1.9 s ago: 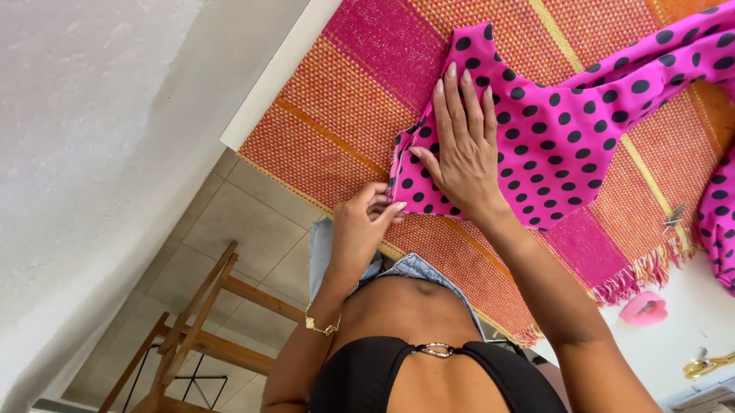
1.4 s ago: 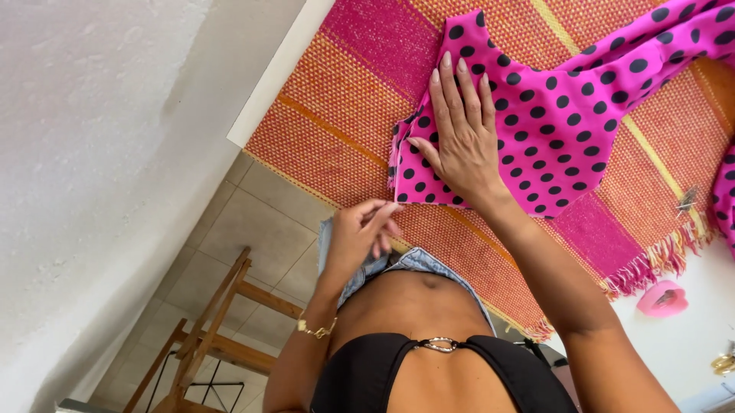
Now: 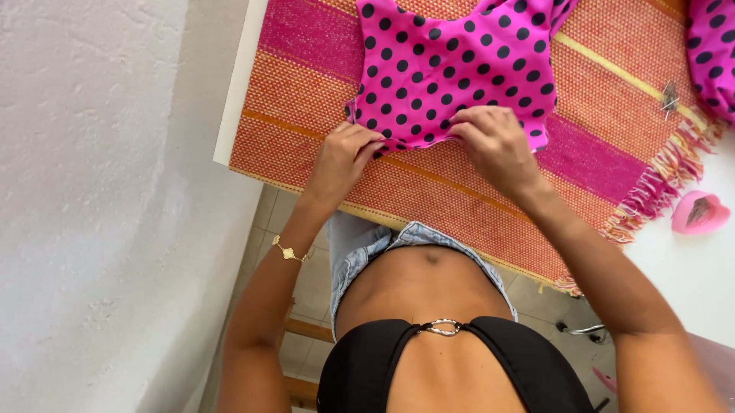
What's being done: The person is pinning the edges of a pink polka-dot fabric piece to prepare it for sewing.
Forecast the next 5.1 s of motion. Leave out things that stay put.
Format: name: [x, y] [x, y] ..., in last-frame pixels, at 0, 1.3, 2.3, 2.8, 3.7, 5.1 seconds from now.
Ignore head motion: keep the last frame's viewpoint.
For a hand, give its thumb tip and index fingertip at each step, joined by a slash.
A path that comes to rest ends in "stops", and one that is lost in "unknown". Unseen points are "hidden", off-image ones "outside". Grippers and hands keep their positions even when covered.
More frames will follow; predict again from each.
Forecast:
pink polka-dot fabric piece: [456, 71] [457, 90] [437, 118] [428, 102] [427, 93] [454, 74]
left hand: [379, 145]/[382, 141] [369, 162]/[383, 154] [368, 183]/[381, 157] [379, 102]/[350, 94] [371, 108]/[366, 110] [383, 110]/[367, 115]
right hand: [454, 135]/[452, 132] [462, 176]/[445, 154] [462, 133]/[418, 100] [361, 79]/[363, 78] [380, 87]/[377, 82] [366, 64]/[363, 25]

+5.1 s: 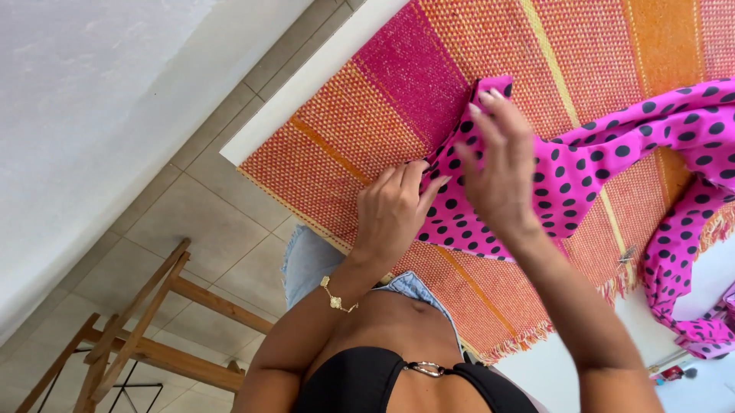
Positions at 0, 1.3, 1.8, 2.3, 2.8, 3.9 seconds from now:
pink polka-dot fabric piece: [537, 193] [524, 186] [526, 183] [537, 176] [513, 199] [506, 194]
left hand: [444, 180]/[423, 174] [403, 207]/[388, 169] [430, 196]/[410, 176] [435, 175]/[424, 161] [437, 169]/[428, 163] [432, 174]/[421, 160]
right hand: [459, 134]/[480, 96] [421, 158]/[474, 94] [438, 147]/[474, 93] [436, 162]/[435, 150] [438, 149]/[443, 144] [435, 141]/[449, 143]

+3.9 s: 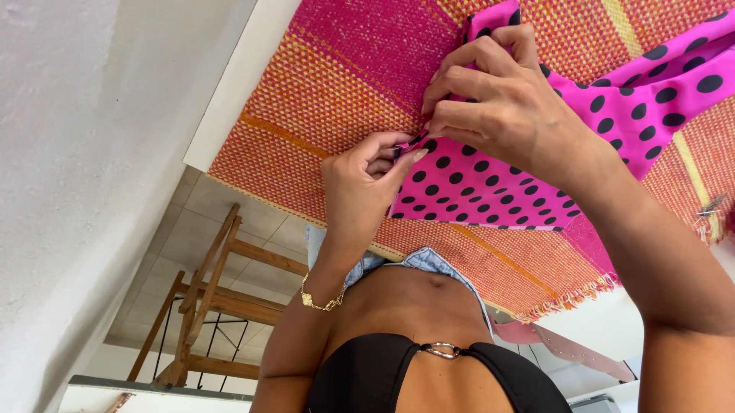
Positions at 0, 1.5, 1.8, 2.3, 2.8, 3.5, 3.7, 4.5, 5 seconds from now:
pink polka-dot fabric piece: [517, 179] [508, 131] [515, 135] [506, 127] [513, 137] [511, 135] [511, 134] [534, 145] [557, 147]
pink heart-shaped pin container: hidden [668, 304] [664, 297] [604, 290] [581, 267] stops
left hand: [424, 157]/[409, 142] [432, 141]/[415, 130] [426, 144]/[407, 123] [420, 127]/[401, 117] [427, 138]/[405, 126] [426, 137]/[406, 126] [426, 137]/[406, 124] [424, 134]/[411, 124] [420, 143]/[421, 132]
right hand: [418, 122]/[437, 121] [649, 283]/[704, 312] [645, 277]/[679, 288] [577, 282]/[618, 287] [570, 267]/[584, 274] [571, 267]/[582, 272] [598, 266]/[610, 272] [654, 236]/[658, 242] [446, 138]/[445, 133]

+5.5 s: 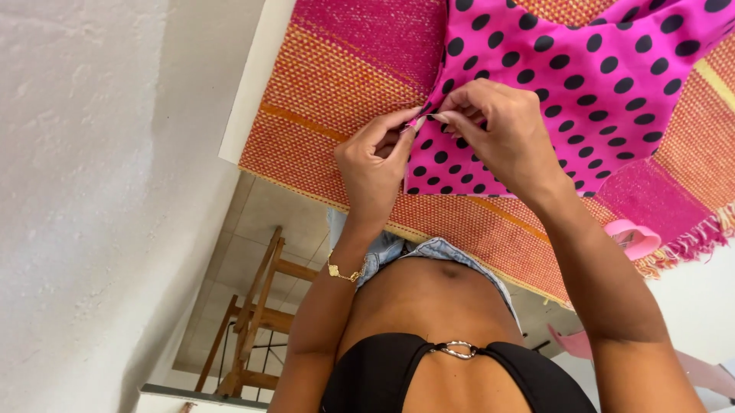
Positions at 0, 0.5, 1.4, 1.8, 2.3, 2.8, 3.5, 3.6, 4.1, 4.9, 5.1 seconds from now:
pink polka-dot fabric piece: [546, 98] [550, 96] [548, 100] [552, 102] [555, 106] [552, 107] [551, 109] [551, 107] [545, 113] [539, 123] [539, 124]
left hand: [411, 127]/[416, 109] [418, 125]/[419, 115] [418, 125]/[418, 112] [421, 124]/[420, 113] [420, 123]/[409, 103] [416, 120]/[409, 94] [410, 117]/[409, 94] [415, 120]/[413, 99] [432, 120]/[441, 107] [429, 114]/[440, 107] [422, 130]/[428, 111]
right hand: [444, 115]/[445, 109] [437, 116]/[447, 115] [436, 112]/[448, 115] [433, 115]/[442, 114] [438, 119]/[451, 121] [439, 116]/[448, 119] [446, 133]/[447, 121] [449, 161]/[445, 147] [414, 195]/[414, 172] [424, 182]/[408, 175] [423, 184]/[409, 177]

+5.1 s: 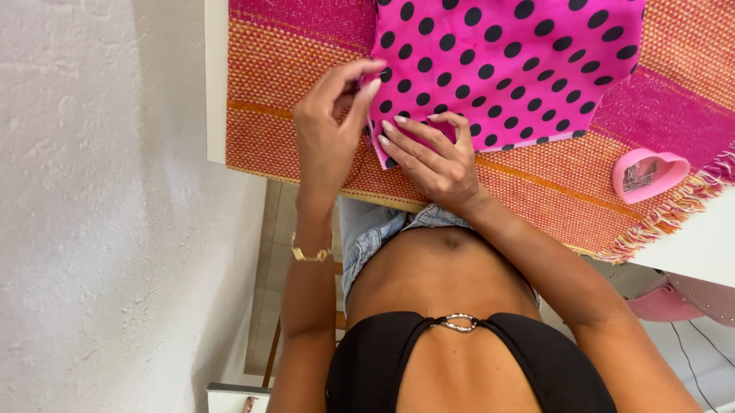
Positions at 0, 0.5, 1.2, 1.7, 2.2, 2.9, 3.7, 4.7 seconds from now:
left hand: [378, 87]/[379, 66] [377, 111]/[390, 98] [390, 132]/[391, 96] [386, 130]/[385, 87] [390, 109]/[383, 79] [382, 110]/[374, 79] [385, 112]/[375, 80] [378, 110]/[371, 79]
right hand: [397, 143]/[380, 139] [403, 154]/[391, 148] [403, 148]/[391, 154] [404, 154]/[398, 160] [403, 155]/[400, 161] [668, 78]/[644, 85] outside [392, 102]/[385, 102]

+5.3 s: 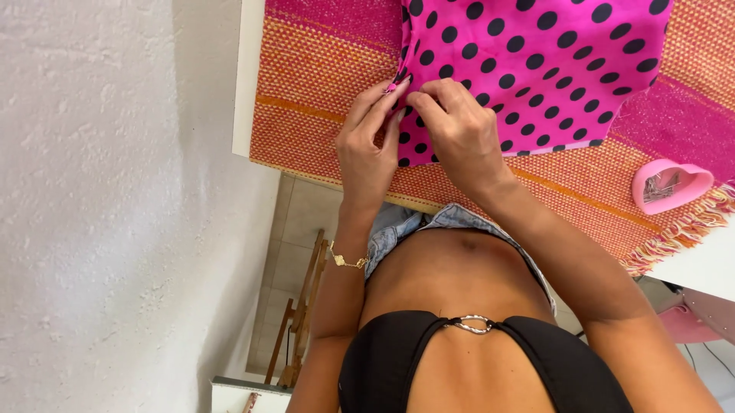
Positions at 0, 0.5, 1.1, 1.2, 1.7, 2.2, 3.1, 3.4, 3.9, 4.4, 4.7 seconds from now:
pink polka-dot fabric piece: [526, 55] [528, 57] [529, 60] [530, 59] [531, 64] [531, 68] [522, 64] [510, 63] [508, 62] [528, 54] [527, 57]
metal sewing pin: hidden hidden hidden hidden hidden hidden hidden hidden hidden [666, 106] [407, 123]
right hand: [429, 94]/[415, 96] [420, 96]/[421, 95] [430, 102]/[420, 100] [432, 106]/[425, 98] [418, 110]/[424, 102] [416, 107]/[423, 102] [438, 112]/[438, 95] outside outside [695, 84]/[686, 93] [417, 128]/[415, 121]

